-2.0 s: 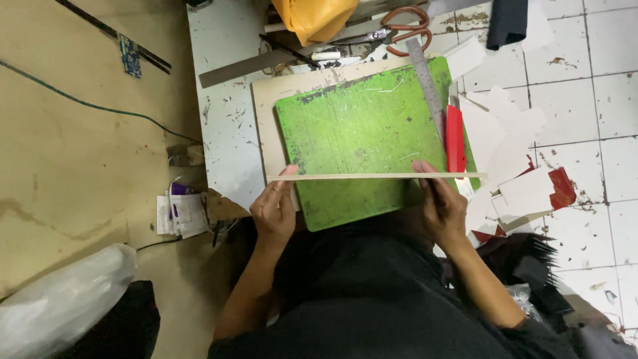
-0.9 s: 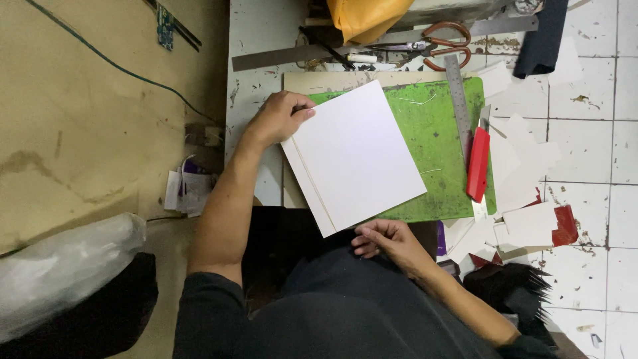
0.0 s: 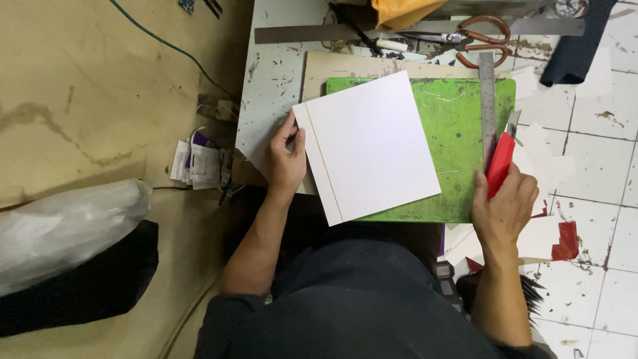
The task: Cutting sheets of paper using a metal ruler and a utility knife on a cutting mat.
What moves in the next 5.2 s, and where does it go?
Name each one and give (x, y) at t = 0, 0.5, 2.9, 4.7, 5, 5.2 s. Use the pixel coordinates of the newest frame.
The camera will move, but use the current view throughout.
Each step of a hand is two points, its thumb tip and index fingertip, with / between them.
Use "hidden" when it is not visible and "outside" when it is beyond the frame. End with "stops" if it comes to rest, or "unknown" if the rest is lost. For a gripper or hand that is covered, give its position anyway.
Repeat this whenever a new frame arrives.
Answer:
stack of white paper sheets with an orange line: (367, 148) (366, 146) (319, 146) (374, 136) stops
red utility knife: (501, 160) (507, 180) hidden hidden hidden hidden
left hand: (301, 132)/(291, 110) (317, 181)/(308, 160) (381, 234)/(372, 202) (376, 161)/(364, 127) stops
right hand: (480, 175)/(513, 164) (487, 184)/(518, 180) unknown

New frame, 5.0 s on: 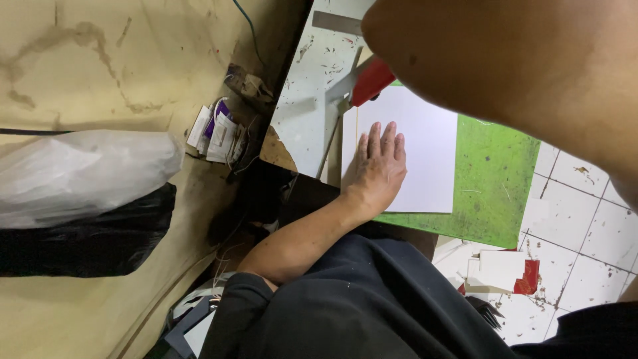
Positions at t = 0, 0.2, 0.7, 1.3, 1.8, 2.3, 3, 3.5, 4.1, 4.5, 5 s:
short steel ruler: hidden hidden (444, 52) (469, 156) (463, 161) (457, 163) (429, 156) (403, 149) (403, 147) (403, 146) (396, 152)
red utility knife: hidden hidden (536, 98) (471, 232) (458, 238) (446, 245) (420, 239) (399, 229) (398, 223) (399, 223) (394, 235)
left hand: (400, 171)/(397, 137) (399, 172)/(396, 138) (359, 124)/(341, 89) (344, 113)/(342, 94) (344, 116)/(340, 97) (350, 129)/(341, 113) (353, 143)/(344, 140) (402, 148)/(405, 108) (400, 151)/(406, 106) stops

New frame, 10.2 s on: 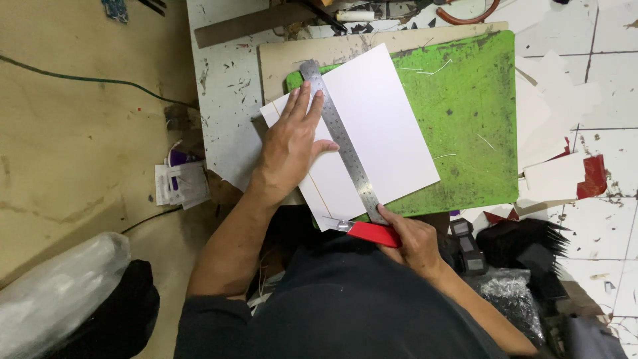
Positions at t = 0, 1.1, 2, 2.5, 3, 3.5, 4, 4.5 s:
red utility knife: (371, 232) (370, 231) (363, 129) (329, 94) (324, 90) (356, 151) (395, 237) (343, 108)
left hand: (338, 147)/(319, 96) (351, 168)/(321, 97) (356, 187)/(324, 113) (357, 186)/(323, 113) (355, 185)/(322, 116) (354, 181)/(327, 109) (359, 182)/(327, 106) (356, 184)/(324, 112)
right hand: (376, 239)/(379, 210) (378, 240)/(380, 209) (378, 161)/(370, 132) (350, 129)/(337, 96) (352, 129)/(332, 96) (381, 197)/(364, 156) (416, 288)/(404, 245) (363, 145)/(349, 111)

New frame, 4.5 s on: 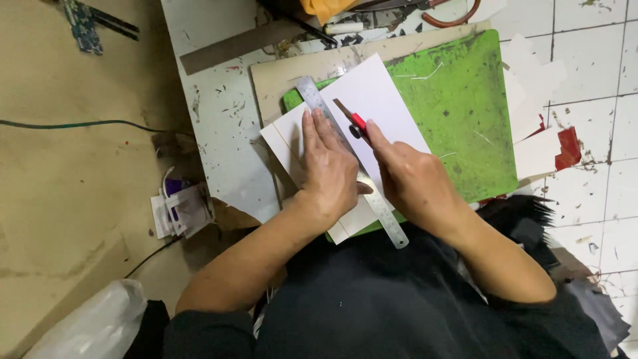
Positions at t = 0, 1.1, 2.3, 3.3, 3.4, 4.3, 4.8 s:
red utility knife: (359, 123) (368, 159) (392, 137) (376, 172) (388, 191) (354, 120) (337, 110)
right hand: (382, 157)/(365, 125) (397, 197)/(376, 165) (412, 178)/(400, 140) (408, 217)/(381, 176) (429, 242)/(392, 190) (381, 155)/(361, 124) (366, 145)/(346, 114)

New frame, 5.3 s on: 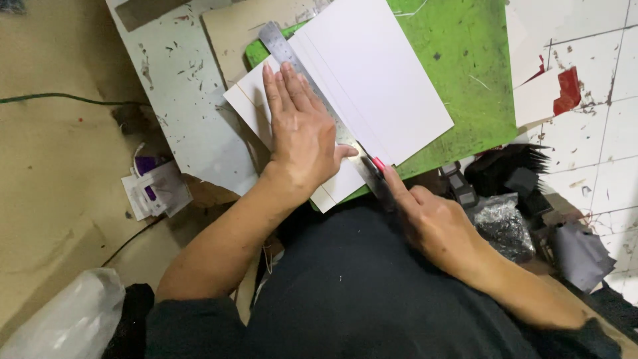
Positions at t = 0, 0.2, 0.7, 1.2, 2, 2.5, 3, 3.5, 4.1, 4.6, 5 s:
stack of white paper sheets with an orange line: (336, 100) (338, 101) (338, 101) (330, 101) (337, 101) (338, 102) (333, 102) (339, 100) (349, 117) (299, 150) (308, 164)
short steel ruler: (335, 120) (335, 121) (336, 124) (331, 121) (334, 121) (335, 125) (333, 124) (335, 124) (328, 115) (420, 55) (418, 48)
red utility knife: (379, 165) (401, 195) (403, 151) (298, 50) (392, 185) (389, 134) (301, 57) (386, 175) (380, 175) (472, 134) (464, 95)
left hand: (355, 151)/(303, 75) (356, 150)/(304, 73) (356, 151)/(303, 73) (356, 154)/(302, 81) (357, 150)/(304, 72) (355, 152)/(303, 73) (357, 154)/(302, 79) (354, 154)/(302, 80) (297, 119)/(221, 89) (254, 131)/(244, 126) (260, 143)/(250, 134)
right hand: (410, 216)/(387, 168) (433, 245)/(411, 203) (446, 219)/(414, 154) (337, 92)/(307, 55) (425, 235)/(403, 191) (420, 190)/(402, 136) (337, 100)/(309, 64) (420, 226)/(395, 181) (379, 204)/(385, 170) (459, 156)/(480, 131) (445, 125)/(466, 98)

